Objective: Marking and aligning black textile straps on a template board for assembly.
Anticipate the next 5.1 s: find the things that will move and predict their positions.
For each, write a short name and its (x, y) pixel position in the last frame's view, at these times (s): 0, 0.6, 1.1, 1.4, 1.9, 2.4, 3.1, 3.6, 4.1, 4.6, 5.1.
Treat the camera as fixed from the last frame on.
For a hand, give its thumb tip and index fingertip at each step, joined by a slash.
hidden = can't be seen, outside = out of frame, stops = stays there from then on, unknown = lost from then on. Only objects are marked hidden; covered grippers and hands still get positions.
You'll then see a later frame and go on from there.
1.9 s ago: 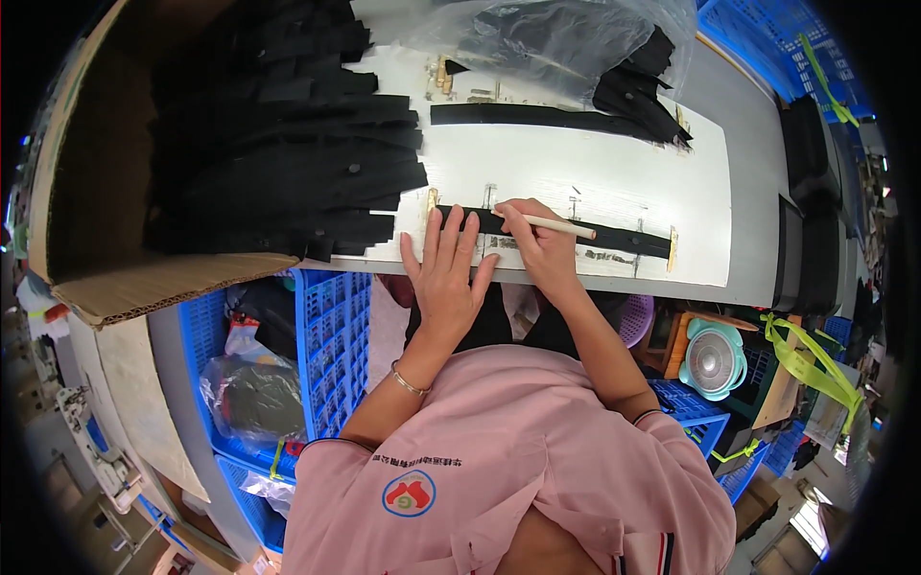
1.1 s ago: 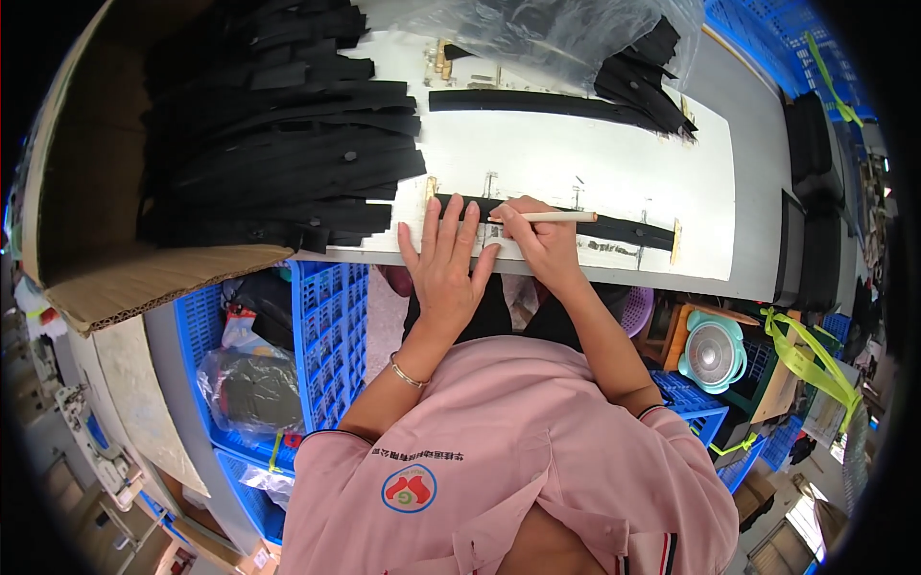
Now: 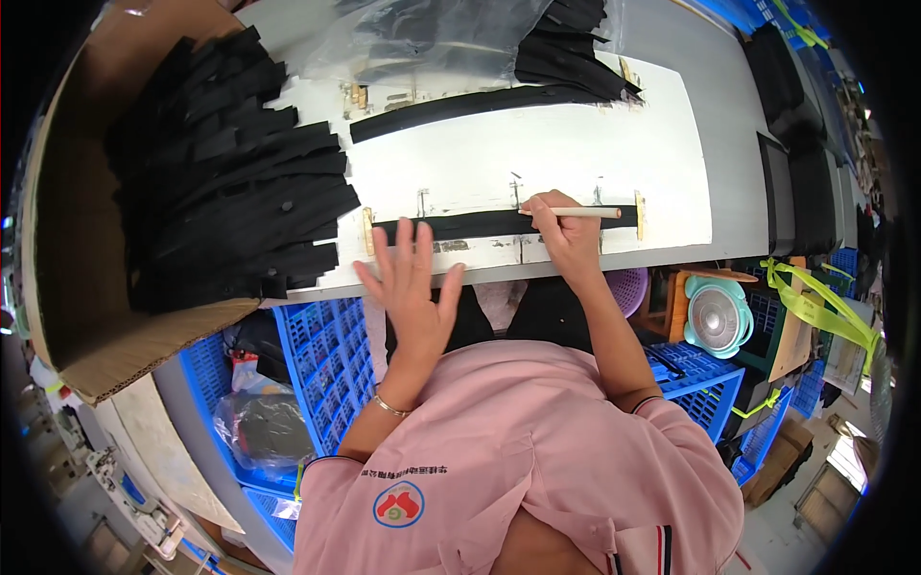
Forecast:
white marking pen: (571, 211) (568, 216) (580, 222) (645, 213) (632, 213) (632, 219) (663, 228) (656, 216) (650, 207) (642, 219) (590, 267)
black zipper strap: (509, 223) (509, 223) (509, 223) (509, 223) (509, 223) (509, 223) (511, 189) (511, 142) stops
black zipper strap: hidden hidden hidden hidden hidden hidden hidden hidden (241, 236) (364, 225) (484, 207)
left hand: (450, 266)/(425, 228) (506, 234)/(506, 224) (501, 236)/(501, 226) (497, 234)/(498, 225) (579, 230)/(580, 217) (579, 228)/(581, 217) (566, 217)/(565, 181) (371, 218)/(383, 179) (332, 214)/(331, 196) (462, 208)/(466, 182) (501, 248)/(490, 204)
right hand: (535, 201)/(525, 208) (527, 210)/(523, 215) (546, 221)/(540, 233) (614, 199)/(601, 206) (600, 201)/(591, 205) (602, 212)/(596, 221) (630, 210)/(613, 220) (626, 199)/(611, 207) (617, 195)/(604, 201) (620, 194)/(609, 182) (584, 237)/(607, 211)

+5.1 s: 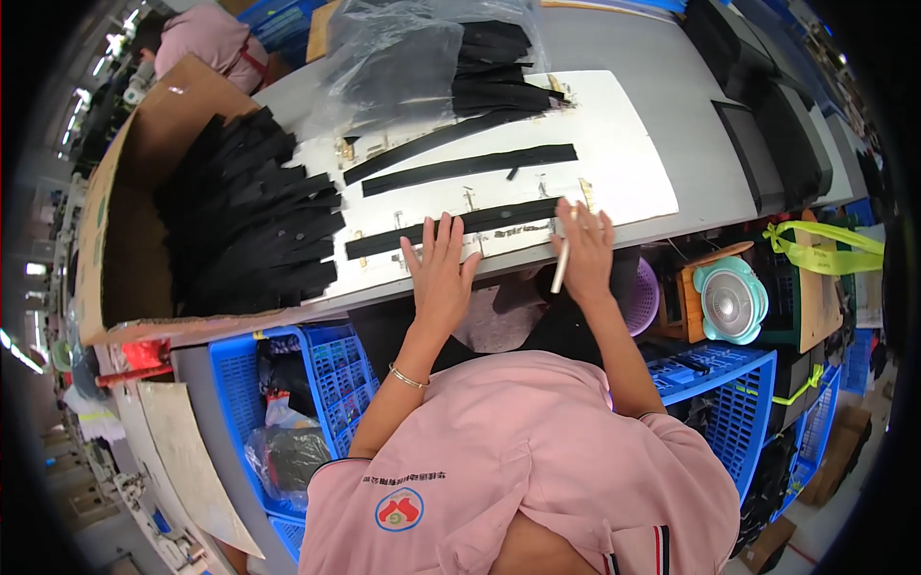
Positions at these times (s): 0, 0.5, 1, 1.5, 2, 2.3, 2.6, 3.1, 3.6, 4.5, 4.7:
white marking pen: (561, 262) (591, 251) (458, 212) (446, 220) (439, 226) (461, 222) (522, 205) (515, 211) (513, 216) (586, 197) (583, 199)
black zipper strap: (455, 224) (475, 224) stops
left hand: (476, 257)/(459, 221) (416, 272)/(389, 243) (425, 272)/(394, 242) (427, 271)/(402, 242) (422, 272)/(401, 242) (421, 273)/(399, 243) (419, 274)/(397, 245) (488, 263)/(472, 229) (485, 263)/(472, 231) (531, 229)/(528, 210) (539, 223)/(538, 213)
right hand: (553, 238)/(562, 206) (581, 232)/(586, 203) (423, 217)/(420, 222) (416, 225)/(418, 229) (410, 238)/(415, 244) (430, 232)/(425, 242) (491, 203)/(485, 214) (486, 209)/(485, 216) (483, 217)/(485, 227) (558, 191)/(551, 200) (556, 194)/(550, 203)

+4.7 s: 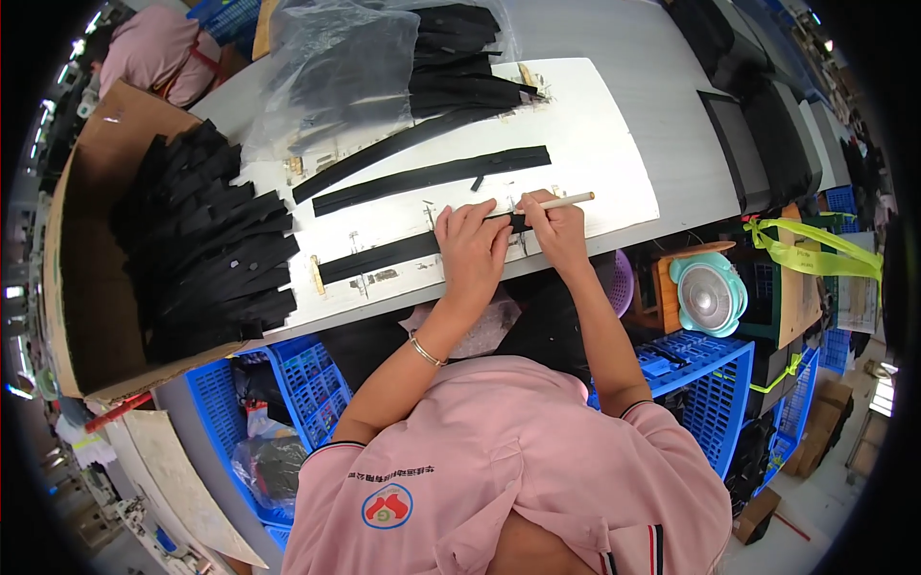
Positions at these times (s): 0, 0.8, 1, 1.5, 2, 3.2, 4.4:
white marking pen: (555, 203) (579, 207) (588, 207) (583, 205) (568, 204) (517, 265) (430, 239)
black zipper strap: (440, 240) (438, 242) (435, 215) (429, 178) stops
black zipper strap: hidden hidden hidden hidden (258, 281) (399, 247) (439, 240)
left hand: (507, 232)/(505, 220) (495, 252)/(487, 219) (482, 228)/(470, 193) (324, 267)/(324, 232) (347, 255)/(343, 243) (394, 262)/(386, 238) (382, 286)/(359, 260)
right hand: (525, 198)/(519, 206) (544, 208)/(536, 221) (556, 200)/(544, 212) (550, 195)/(539, 210) (537, 197)/(529, 200) (506, 248)/(506, 224) (393, 243)/(387, 240)

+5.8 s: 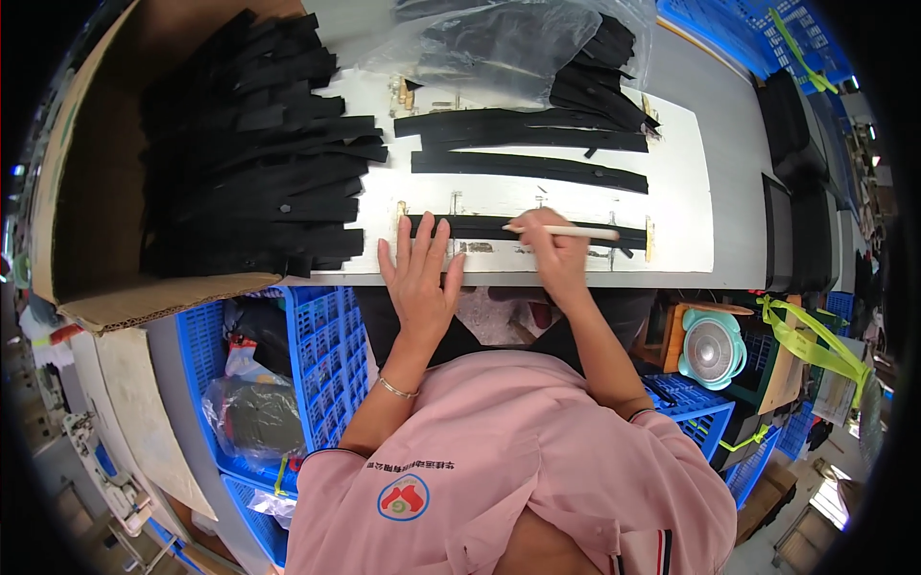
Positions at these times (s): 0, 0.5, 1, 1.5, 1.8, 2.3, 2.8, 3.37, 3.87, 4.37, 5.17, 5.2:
white marking pen: (564, 230) (586, 227) (580, 229) (601, 263) (637, 303) (660, 248) (638, 239) (642, 241) (634, 241) (661, 242) (658, 233) (658, 232)
black zipper strap: (531, 229) (531, 229) (531, 229) (531, 229) (531, 229) (531, 229) (531, 229) (531, 229) (531, 229) (529, 220) (529, 159) (529, 159)
left hand: (458, 259)/(444, 225) (507, 268)/(499, 225) (523, 266)/(523, 234) unknown
right hand: (523, 223)/(511, 230) (556, 215)/(545, 220) (550, 222)/(541, 230) (575, 241)/(565, 243) (623, 273)/(633, 256) (637, 229)/(627, 222) (616, 225)/(609, 225) (618, 228)/(609, 230) (613, 235)/(605, 243) (640, 229)/(629, 238) (640, 218)/(630, 226) (640, 217)/(629, 226)

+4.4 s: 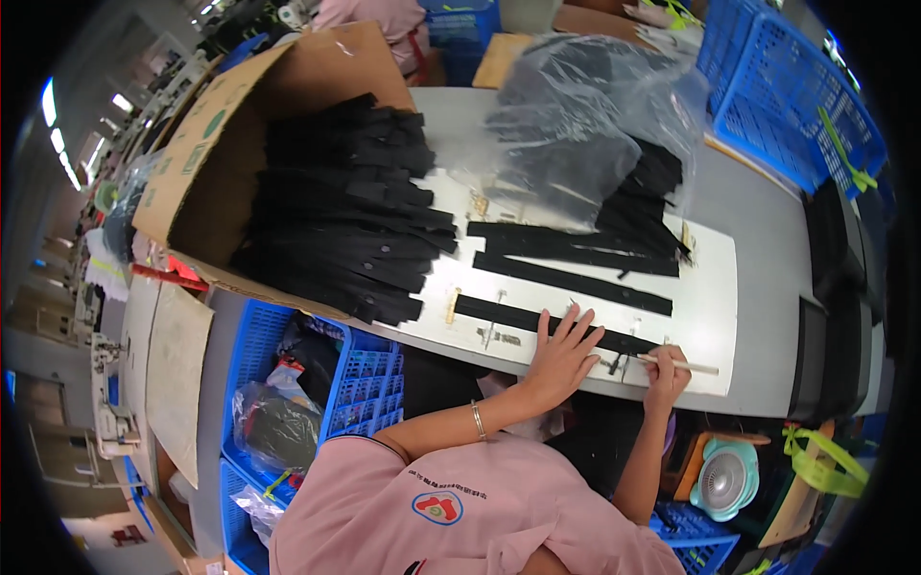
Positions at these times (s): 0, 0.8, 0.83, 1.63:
black zipper strap: (561, 328) (574, 276) stops
left hand: (597, 358)/(601, 329) (447, 237)/(444, 227) (447, 235)/(445, 227) (449, 226)/(453, 221)

